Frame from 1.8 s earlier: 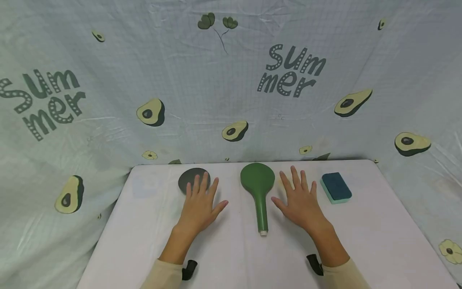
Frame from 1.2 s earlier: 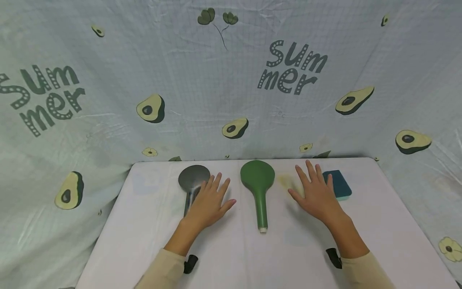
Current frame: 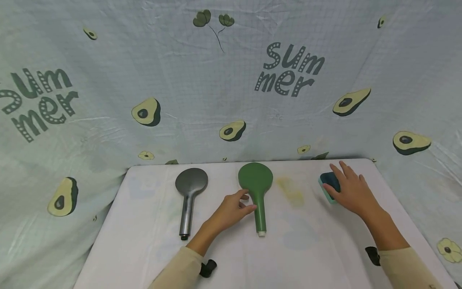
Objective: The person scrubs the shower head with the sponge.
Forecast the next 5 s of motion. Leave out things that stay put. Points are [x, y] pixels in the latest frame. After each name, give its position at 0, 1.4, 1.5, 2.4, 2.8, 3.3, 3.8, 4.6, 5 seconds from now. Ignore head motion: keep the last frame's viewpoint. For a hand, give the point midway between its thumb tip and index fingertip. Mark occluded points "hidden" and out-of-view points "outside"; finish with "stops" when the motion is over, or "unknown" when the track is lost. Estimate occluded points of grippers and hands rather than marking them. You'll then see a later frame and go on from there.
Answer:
green shower head: [256, 188] [254, 188] [254, 188] [251, 179] [248, 174] [244, 170] [244, 168] [248, 163] [252, 163]
blue and mint sponge: [331, 186] [332, 186] [332, 186] [332, 186] [330, 185] [322, 170] [294, 165] [248, 168] [248, 158]
left hand: [250, 198] [255, 203] [257, 203] [252, 196] [250, 194] [245, 193] [244, 192] [248, 189] [251, 188]
right hand: [324, 177] [325, 179] [326, 179] [324, 184] [325, 182] [316, 171] [288, 168] [246, 177] [243, 168]

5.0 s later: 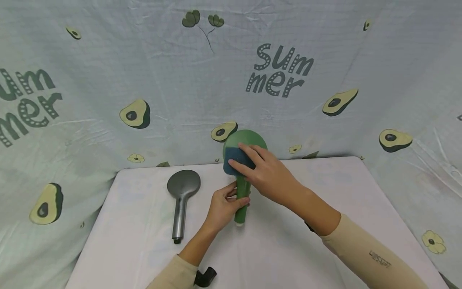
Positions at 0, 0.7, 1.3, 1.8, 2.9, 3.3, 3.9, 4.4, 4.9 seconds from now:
green shower head: [244, 164] [252, 169] [249, 167] [250, 168] [249, 168] [252, 170] [249, 168] stops
blue and mint sponge: [239, 161] [249, 136] [241, 174] [247, 145] [245, 174] [250, 147] [246, 162] [249, 170] [266, 134]
right hand: [235, 170] [242, 145] [239, 184] [241, 153] [239, 184] [244, 157] [241, 172] [245, 180] [260, 140]

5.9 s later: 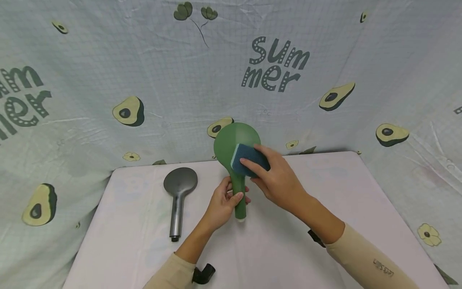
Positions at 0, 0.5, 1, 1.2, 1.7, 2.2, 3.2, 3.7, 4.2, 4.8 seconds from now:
green shower head: [238, 157] [236, 158] [233, 158] [234, 158] [240, 162] [242, 168] [251, 169] [250, 169] [245, 167] [245, 168]
blue and mint sponge: [248, 161] [260, 132] [240, 172] [241, 170] [267, 132] [261, 134] [243, 166] [253, 136] [242, 172] [245, 145]
left hand: [240, 185] [238, 185] [233, 182] [234, 184] [237, 184] [244, 190] stops
right hand: [244, 171] [253, 140] [236, 181] [238, 178] [261, 137] [254, 142] [240, 175] [247, 148] [238, 181] [241, 152]

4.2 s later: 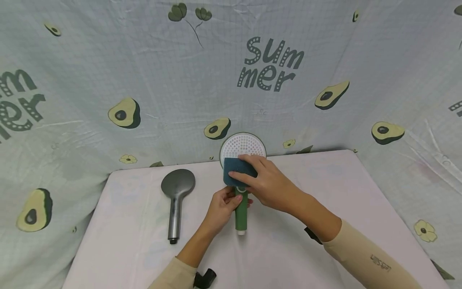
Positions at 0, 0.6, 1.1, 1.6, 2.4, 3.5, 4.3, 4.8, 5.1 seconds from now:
green shower head: [243, 167] [243, 168] [242, 170] [240, 164] [239, 165] [233, 164] [235, 164] [236, 168] [229, 167]
blue and mint sponge: [240, 172] [242, 145] [240, 156] [245, 169] [255, 152] [258, 144] [252, 156] [261, 133] [263, 153]
left hand: [241, 189] [244, 189] [241, 190] [239, 188] [240, 189] [239, 187] [240, 186] [236, 190] [231, 186]
right hand: [235, 181] [238, 152] [234, 166] [240, 178] [248, 160] [250, 154] [247, 166] [260, 140] [262, 156]

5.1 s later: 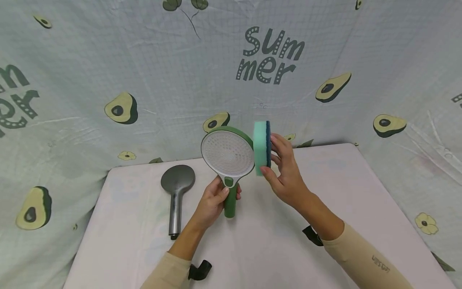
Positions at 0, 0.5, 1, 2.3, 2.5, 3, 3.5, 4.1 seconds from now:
green shower head: [229, 162] [230, 163] [239, 169] [241, 163] [241, 162] [241, 157] stops
blue and mint sponge: [263, 148] [266, 150] [263, 143] [276, 137] [268, 138] [243, 162] [245, 154] [238, 172]
right hand: [262, 151] [265, 151] [258, 153] [271, 143] [261, 151] [237, 174] [240, 165] [233, 182]

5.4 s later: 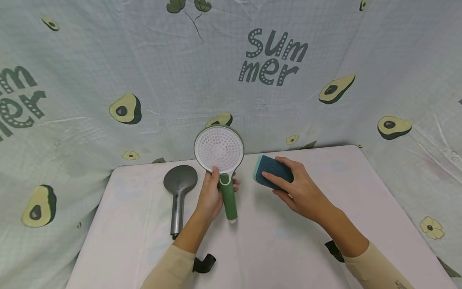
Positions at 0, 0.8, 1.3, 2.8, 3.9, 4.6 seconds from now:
green shower head: [222, 161] [235, 151] [237, 147] [236, 142] stops
blue and mint sponge: [272, 173] [256, 162] [251, 174] [248, 202] [251, 176] [247, 166]
left hand: [217, 163] [229, 155] [226, 149] stops
right hand: [265, 184] [250, 174] [245, 187] [245, 210] [245, 186] [242, 178]

